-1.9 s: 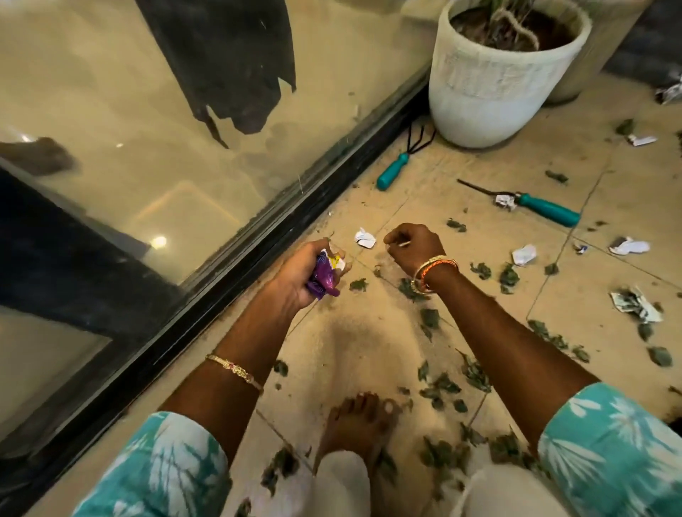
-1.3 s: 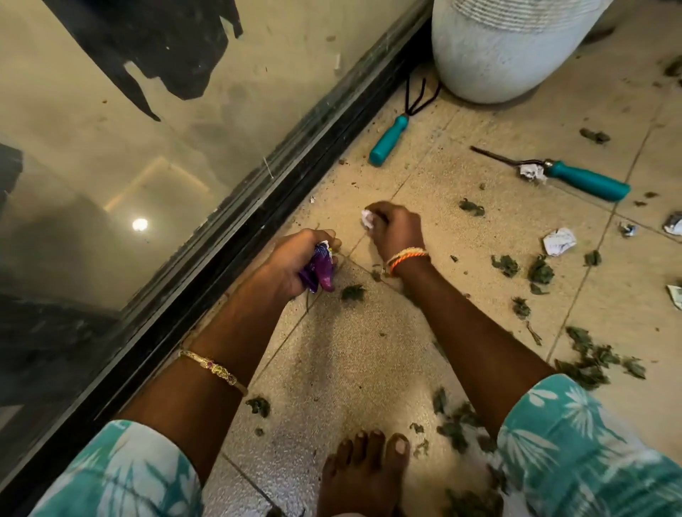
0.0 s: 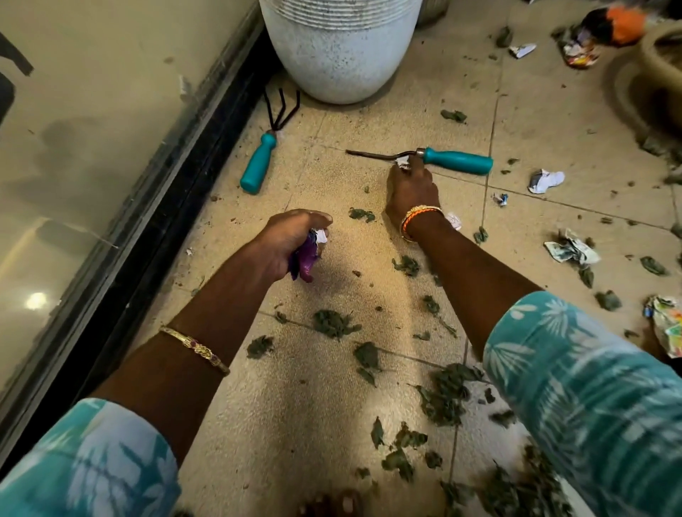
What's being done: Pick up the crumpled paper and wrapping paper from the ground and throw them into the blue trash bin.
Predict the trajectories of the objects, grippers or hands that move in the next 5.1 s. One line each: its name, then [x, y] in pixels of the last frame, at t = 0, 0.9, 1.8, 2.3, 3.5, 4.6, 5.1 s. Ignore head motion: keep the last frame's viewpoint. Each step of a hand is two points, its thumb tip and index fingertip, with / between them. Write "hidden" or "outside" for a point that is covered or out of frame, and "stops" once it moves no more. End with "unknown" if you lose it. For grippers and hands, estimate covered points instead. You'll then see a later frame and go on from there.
purple wrapper and paper bunch: [306, 255] [370, 269] [409, 261] [402, 246] [464, 240] [527, 271] [532, 273]
small printed paper ball: [403, 162] [390, 244] hidden hidden hidden hidden hidden
white crumpled paper piece: [454, 221] [445, 230] [433, 222] [421, 217] hidden hidden hidden
yellow and white colorful wrapper: [667, 323] [667, 323] [667, 323] [667, 323] [667, 323] hidden [646, 269]
left hand: [325, 225]/[330, 222] [400, 230]/[389, 242] [430, 233]/[434, 239] [434, 202]/[423, 225] [510, 217]/[501, 226] [567, 249]/[556, 260] [568, 252]/[568, 260]
right hand: [402, 190]/[402, 164] [444, 241]/[446, 220] [484, 217]/[480, 211] [517, 215]/[506, 207] [575, 252]/[572, 230] unknown

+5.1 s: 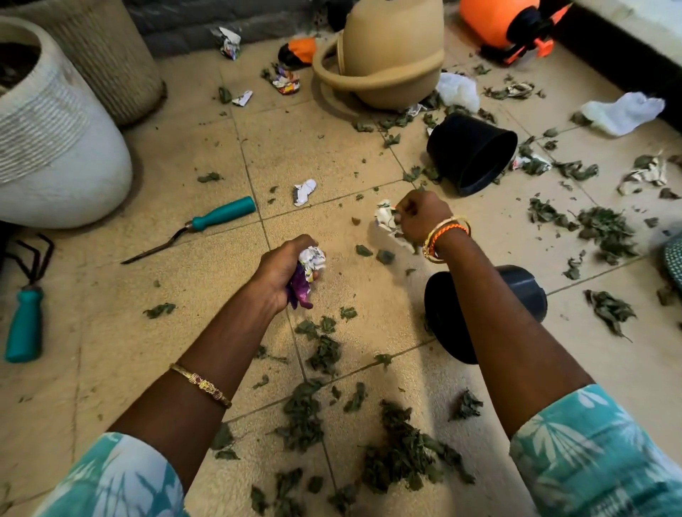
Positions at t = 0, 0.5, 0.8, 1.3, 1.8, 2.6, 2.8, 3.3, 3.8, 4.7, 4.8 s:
purple wrapper and paper bunch: [304, 278] [294, 193] hidden hidden hidden hidden hidden hidden hidden hidden hidden
yellow and white colorful wrapper: [390, 221] [445, 153] hidden hidden hidden hidden hidden hidden hidden hidden hidden
left hand: [318, 247]/[319, 254] [324, 153]/[327, 168] unknown
right hand: [399, 218]/[396, 216] [458, 151]/[465, 126] unknown

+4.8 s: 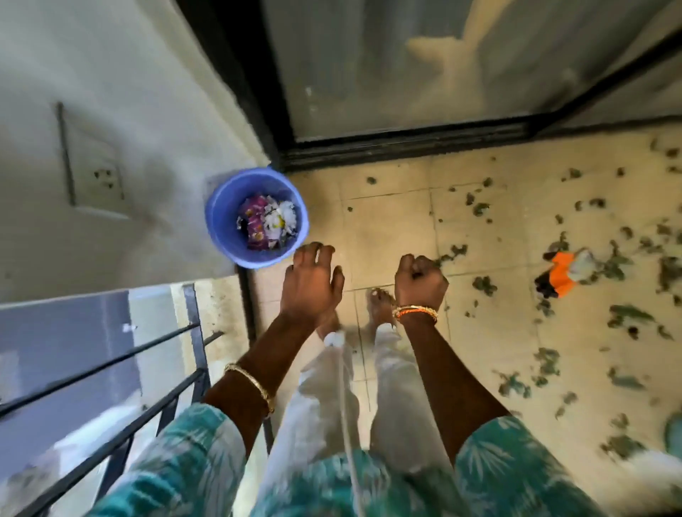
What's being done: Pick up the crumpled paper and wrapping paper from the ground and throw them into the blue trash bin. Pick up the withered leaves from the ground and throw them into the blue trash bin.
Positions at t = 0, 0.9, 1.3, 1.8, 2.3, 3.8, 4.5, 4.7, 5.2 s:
left hand: [338, 271]/[331, 257] outside outside outside outside outside outside outside outside
right hand: [410, 257]/[411, 281] outside outside outside outside outside outside outside outside

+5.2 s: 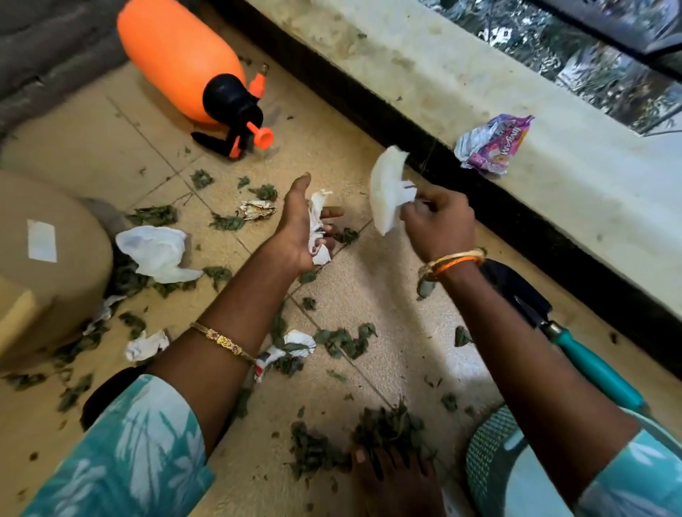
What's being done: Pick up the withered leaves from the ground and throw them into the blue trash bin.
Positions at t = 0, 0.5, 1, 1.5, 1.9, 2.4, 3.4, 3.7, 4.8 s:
cream crumpled paper: [319, 226] [347, 250] [343, 196] [346, 194] [252, 219] [144, 269] [79, 310] [70, 322] hidden
white tissue sheet: [389, 190] [359, 224] [357, 231] [361, 242] [285, 262] [188, 304] [134, 346] [129, 355] hidden
pink and silver snack wrapper: [493, 144] [493, 144] [493, 140] [380, 215] [295, 239] [193, 295] [141, 337] [134, 348] [120, 379]
translucent white tissue: [157, 253] [157, 253] [157, 253] [157, 253] [157, 253] [157, 253] [149, 253] [141, 231] [138, 338]
left hand: [312, 178]/[341, 212] [363, 197]/[371, 210] [364, 202]/[370, 201] [378, 183]/[377, 201] [286, 232]/[286, 230] [181, 288]/[179, 270] [123, 311]/[125, 304] [84, 290]/[123, 308] [128, 328]/[131, 347]
right hand: [410, 200]/[406, 189] [404, 212]/[389, 187] [491, 162]/[485, 153] [382, 213]/[369, 210] [305, 220]/[317, 218] [262, 219]/[262, 217] [169, 292]/[144, 243] [161, 219]/[166, 215] [227, 344]/[222, 331]

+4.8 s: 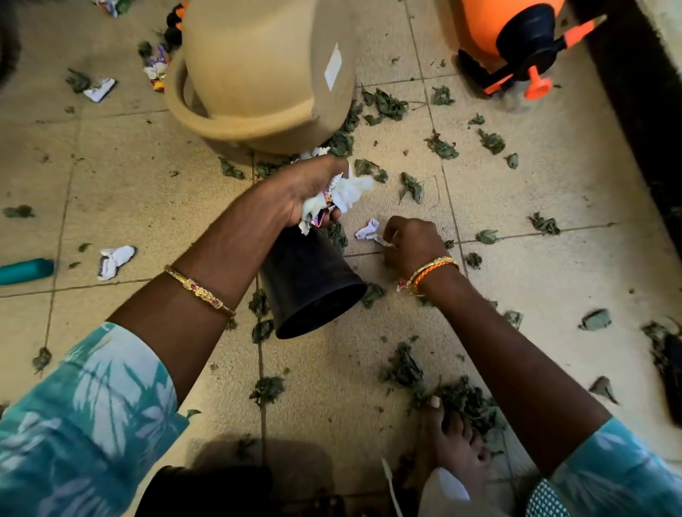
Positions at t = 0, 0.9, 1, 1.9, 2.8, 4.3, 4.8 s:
pink and silver snack wrapper: [321, 213] [364, 213] [371, 212] [372, 211] [308, 198] [191, 249] [228, 229]
translucent white tissue: [348, 192] [396, 187] [398, 188] [405, 188] [327, 159] hidden hidden
red and white wrapper: [426, 286] [426, 286] [426, 286] [408, 271] hidden hidden hidden
ragged white tissue piece: [313, 156] [313, 156] [313, 156] [313, 156] hidden [282, 123] [275, 137]
left hand: [350, 180]/[349, 194] [399, 175]/[396, 195] [407, 175]/[401, 193] [414, 171]/[410, 191] [326, 147]/[330, 150] [193, 196]/[189, 210] [223, 168]/[231, 165]
right hand: [386, 246]/[386, 234] [443, 262]/[454, 254] [440, 286]/[454, 271] [433, 279]/[431, 270] [348, 131]/[327, 130] [296, 106]/[283, 102] [287, 130]/[296, 111]

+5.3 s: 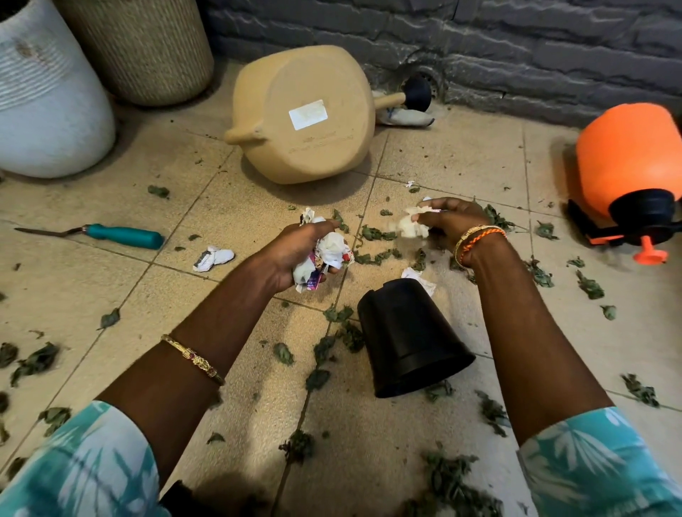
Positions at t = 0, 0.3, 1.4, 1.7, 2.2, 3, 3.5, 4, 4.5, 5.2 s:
pink and silver snack wrapper: [314, 277] [333, 275] [325, 263] [312, 261] [298, 254] [317, 279] [312, 290] [314, 293] [206, 347] [79, 416]
ragged white tissue piece: [413, 223] [356, 242] [346, 233] [327, 234] [313, 230] [346, 255] [335, 266] [336, 264] [223, 310] hidden
small white paper scrap: hidden [431, 209] [345, 201] hidden hidden hidden hidden hidden hidden hidden
tiny white paper bit: [410, 185] [410, 185] [410, 185] [410, 185] [406, 182] [361, 229] hidden hidden hidden hidden
pale lilac crumpled paper: [419, 280] [419, 280] [419, 280] [419, 280] [419, 280] [419, 280] [421, 278] [421, 230] [242, 281] hidden
left hand: [337, 227]/[346, 227] [354, 237]/[363, 241] [366, 204]/[356, 224] [334, 218]/[334, 226] [320, 214]/[318, 224] [362, 235]/[357, 240] [346, 249]/[345, 254] [347, 247]/[351, 254] [228, 281]/[238, 283] [83, 336]/[91, 348]
right hand: [409, 222]/[418, 211] [357, 230]/[365, 229] [357, 209]/[360, 203] [418, 182]/[420, 179] [412, 178]/[414, 180] [384, 227]/[381, 221] [426, 287]/[433, 281] [428, 242]/[428, 232] [263, 282]/[258, 276] [232, 248]/[227, 249]

